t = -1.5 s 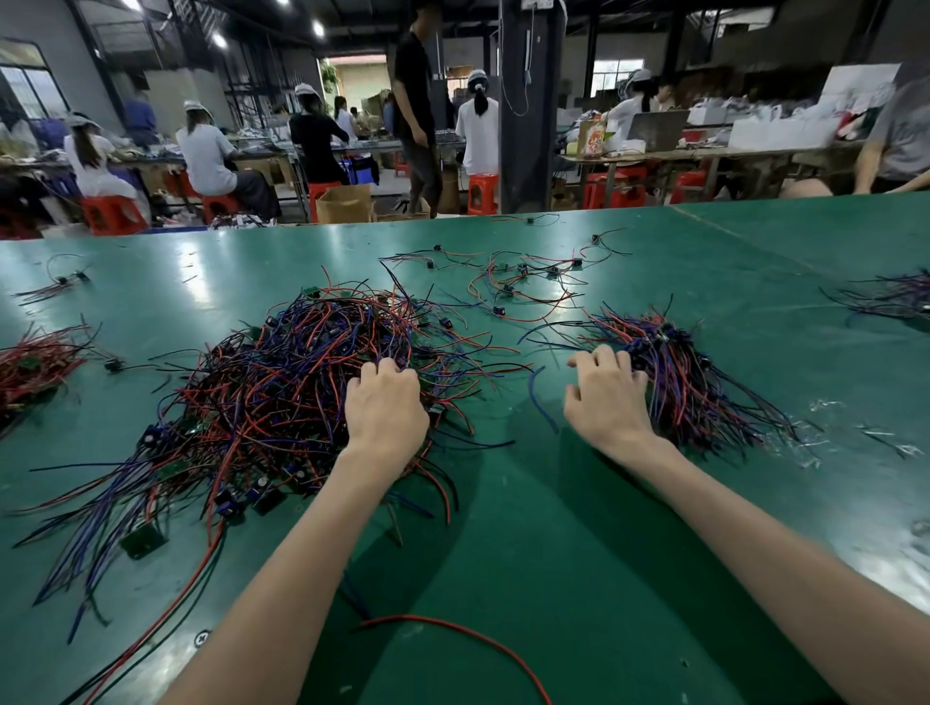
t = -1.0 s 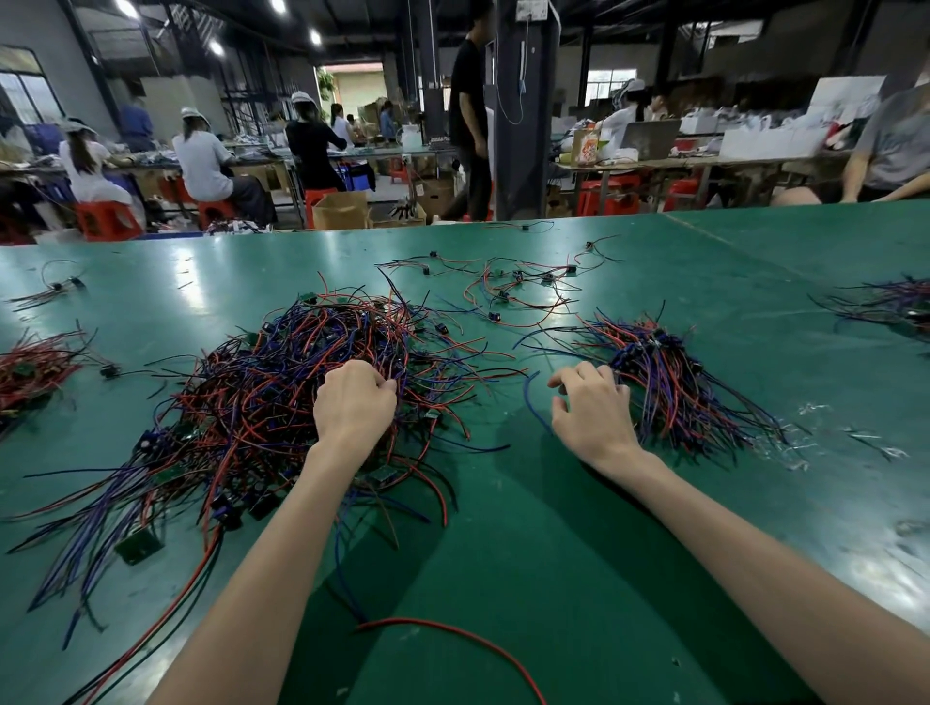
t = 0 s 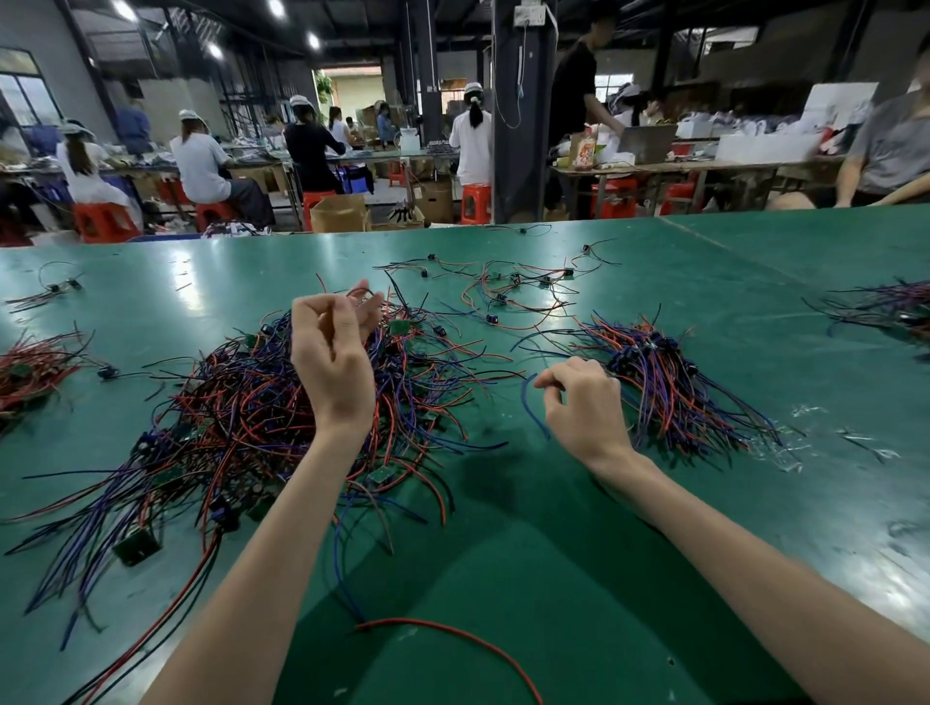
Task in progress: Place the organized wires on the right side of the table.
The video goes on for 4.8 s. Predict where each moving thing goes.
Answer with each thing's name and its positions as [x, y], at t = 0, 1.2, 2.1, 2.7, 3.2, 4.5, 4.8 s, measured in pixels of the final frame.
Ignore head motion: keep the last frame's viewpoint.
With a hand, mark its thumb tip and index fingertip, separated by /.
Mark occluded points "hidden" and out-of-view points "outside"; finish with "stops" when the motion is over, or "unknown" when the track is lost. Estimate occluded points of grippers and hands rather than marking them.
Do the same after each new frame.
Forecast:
small circuit board with red, black and blue wires: [395, 327] [527, 401] [512, 429] [495, 445] [490, 444] [465, 391] [479, 388]
left hand: [343, 302]/[352, 302] [466, 387]/[514, 364] [511, 408]/[514, 416] [505, 433]/[511, 441] [510, 430]/[516, 440] [463, 370]/[475, 372] [475, 361]/[489, 374]
right hand: [554, 385]/[536, 386] [523, 386]/[517, 380] [504, 404]/[501, 402] [572, 351]/[573, 356] [581, 345]/[583, 354] [468, 405]/[460, 417] [478, 405]/[470, 412]

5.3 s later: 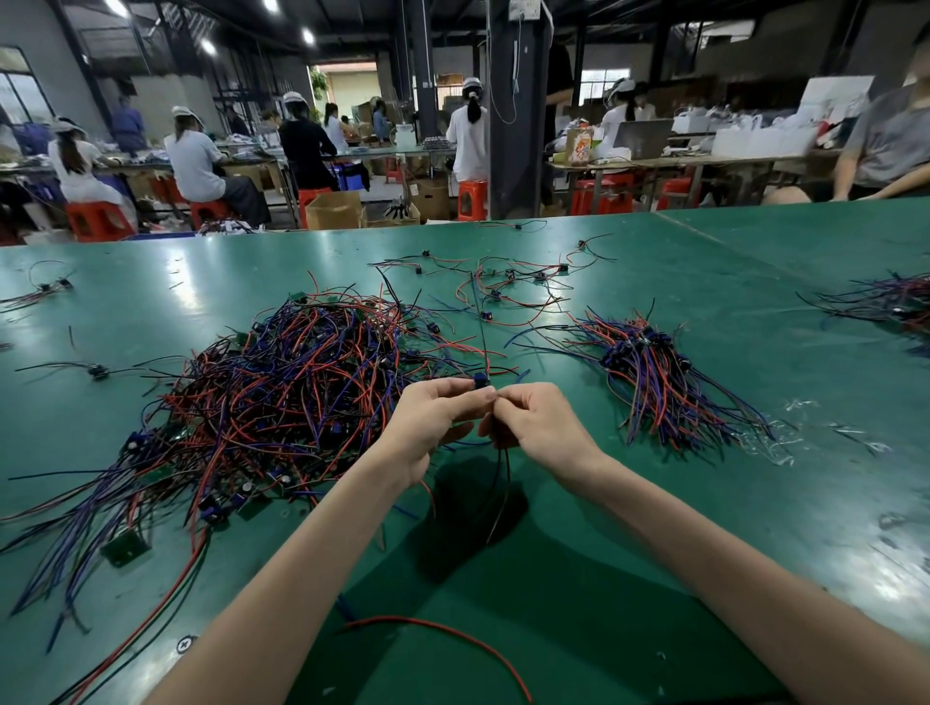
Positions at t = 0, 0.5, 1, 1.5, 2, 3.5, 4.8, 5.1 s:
small circuit board with red, black and blue wires: [481, 381] [430, 353] [401, 349] [412, 341] [432, 343] [399, 358] [393, 345] [397, 349]
left hand: [494, 395]/[489, 392] [436, 355]/[436, 355] [420, 354]/[401, 351] [430, 352]/[408, 345] [448, 359]/[433, 350] [418, 356]/[397, 358] [414, 349]/[392, 352] [420, 354]/[399, 353]
right hand: [493, 403]/[478, 428] [472, 412]/[459, 426] [473, 450]/[455, 447] [498, 442]/[482, 445] [513, 418]/[497, 421] [467, 421]/[465, 444] [506, 425]/[516, 446] [514, 430]/[527, 454]

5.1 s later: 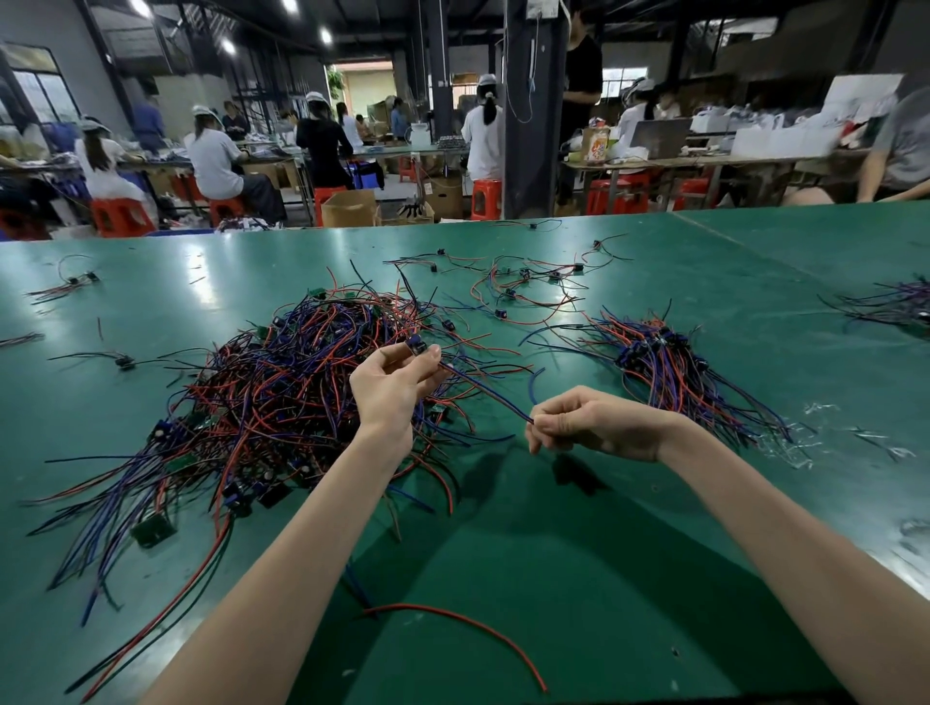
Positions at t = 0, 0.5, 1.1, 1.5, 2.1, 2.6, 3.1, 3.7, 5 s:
small circuit board with red, black and blue wires: [416, 345] [436, 345] [516, 374] [524, 384] [520, 415] [535, 419] [534, 427] stops
left hand: [437, 350]/[417, 349] [457, 352]/[432, 352] [527, 397]/[523, 380] [504, 359]/[514, 388] [510, 387]/[509, 388] [495, 383]/[500, 374] [442, 357]/[452, 353] [413, 350]/[440, 357] [460, 353]/[463, 381]
right hand: [530, 427]/[542, 451] [554, 353]/[530, 417] [510, 379]/[505, 383] [521, 391]/[512, 391] [501, 391]/[500, 408] [515, 403]/[516, 418] [511, 414]/[517, 425] [510, 421]/[517, 433] [511, 414]/[522, 426]

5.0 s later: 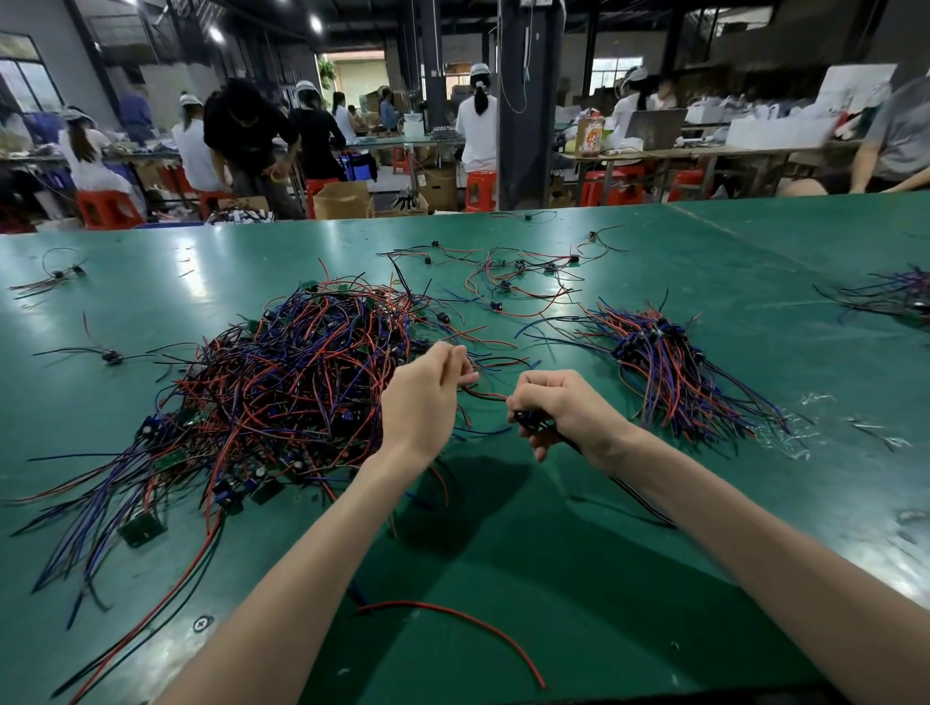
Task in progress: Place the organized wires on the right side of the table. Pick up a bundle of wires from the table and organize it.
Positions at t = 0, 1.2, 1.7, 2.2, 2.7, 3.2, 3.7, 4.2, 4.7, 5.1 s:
small circuit board with red, black and blue wires: [533, 420] [498, 432] [601, 315] [649, 328] hidden hidden hidden hidden hidden hidden
small circuit board with red, black and blue wires: hidden hidden hidden hidden hidden [411, 298] [381, 233] [469, 306] [524, 376] [505, 380]
left hand: [456, 345]/[459, 374] [395, 342]/[419, 345] [409, 331]/[420, 342] [442, 354]/[456, 350] [478, 373]/[492, 370] [399, 301]/[418, 286] [371, 171]/[364, 143] [471, 270]/[467, 264] [510, 448]/[531, 456] [490, 379]/[499, 376]
right hand: [507, 406]/[519, 418] [481, 424]/[489, 427] [567, 293]/[567, 301] [649, 320]/[665, 321] [617, 327]/[648, 294] [522, 382]/[522, 340] [532, 383]/[523, 359] [522, 363]/[503, 384] [524, 373]/[505, 380] [494, 392]/[505, 389]

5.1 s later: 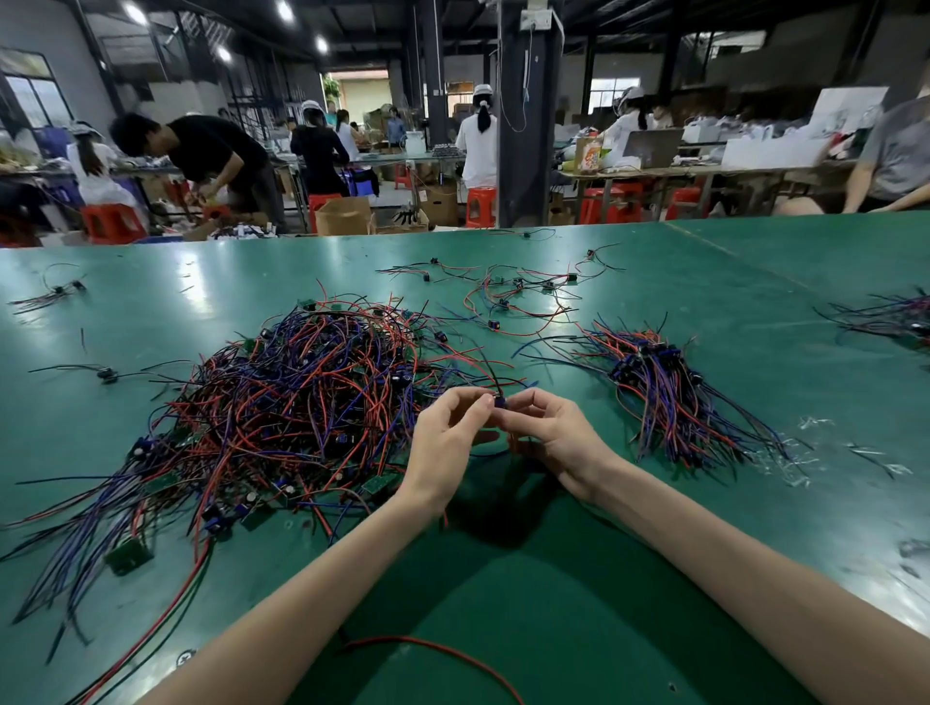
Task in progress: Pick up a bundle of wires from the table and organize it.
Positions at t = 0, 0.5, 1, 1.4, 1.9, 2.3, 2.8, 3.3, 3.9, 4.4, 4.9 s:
small circuit board with red, black and blue wires: [500, 404] [503, 419] [504, 443] [491, 443] [495, 465] [492, 464] [486, 463] [483, 459] [485, 461] [487, 461] [469, 410]
left hand: [486, 402]/[494, 400] [498, 405]/[510, 409] [502, 427]/[518, 428] [493, 426]/[514, 437] [512, 452]/[513, 462] [503, 455]/[505, 463] [497, 452]/[497, 461] [497, 448]/[498, 456] [503, 446]/[504, 456] [508, 447]/[511, 458] [478, 388]/[481, 390]
right hand: [489, 416]/[501, 413] [502, 400]/[495, 408] [507, 405]/[512, 407] [539, 376]/[549, 378] [562, 371]/[571, 374] [562, 368]/[574, 376] [560, 372]/[568, 374] [577, 365]/[581, 375] [570, 374]/[585, 382] [582, 356]/[592, 370] [475, 415]/[469, 431]

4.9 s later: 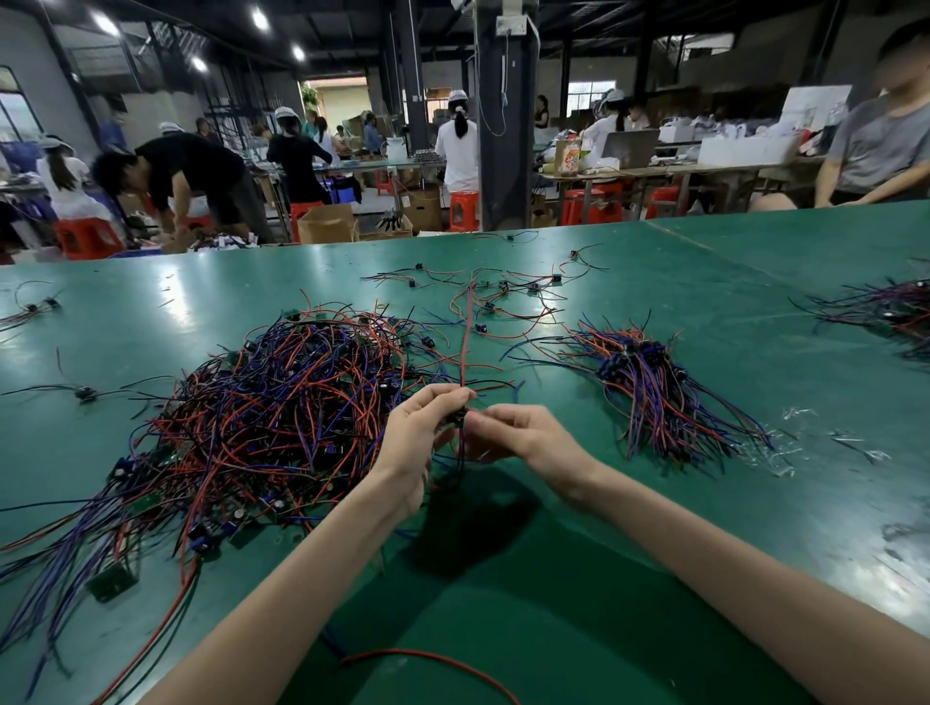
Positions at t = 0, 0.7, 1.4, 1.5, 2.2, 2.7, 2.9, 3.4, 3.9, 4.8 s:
small circuit board with red, black and blue wires: [458, 416] [456, 394] [434, 395] [428, 393] [418, 390] [410, 393] [409, 392] [451, 400] [415, 377] [391, 384]
left hand: [466, 393]/[469, 394] [470, 402]/[468, 382] [452, 408]/[443, 382] [445, 405]/[436, 380] [436, 400]/[425, 378] [430, 403]/[420, 382] [427, 402]/[416, 381] [470, 416]/[464, 387] [432, 389]/[425, 362] [407, 396]/[398, 373]
right hand: [464, 420]/[458, 437] [476, 425]/[464, 426] [475, 442]/[475, 451] [474, 443]/[476, 450] [486, 444]/[489, 447] [499, 445]/[493, 441] [499, 441]/[504, 441] [525, 437]/[524, 441] [507, 440]/[512, 446] [492, 464]/[484, 465]

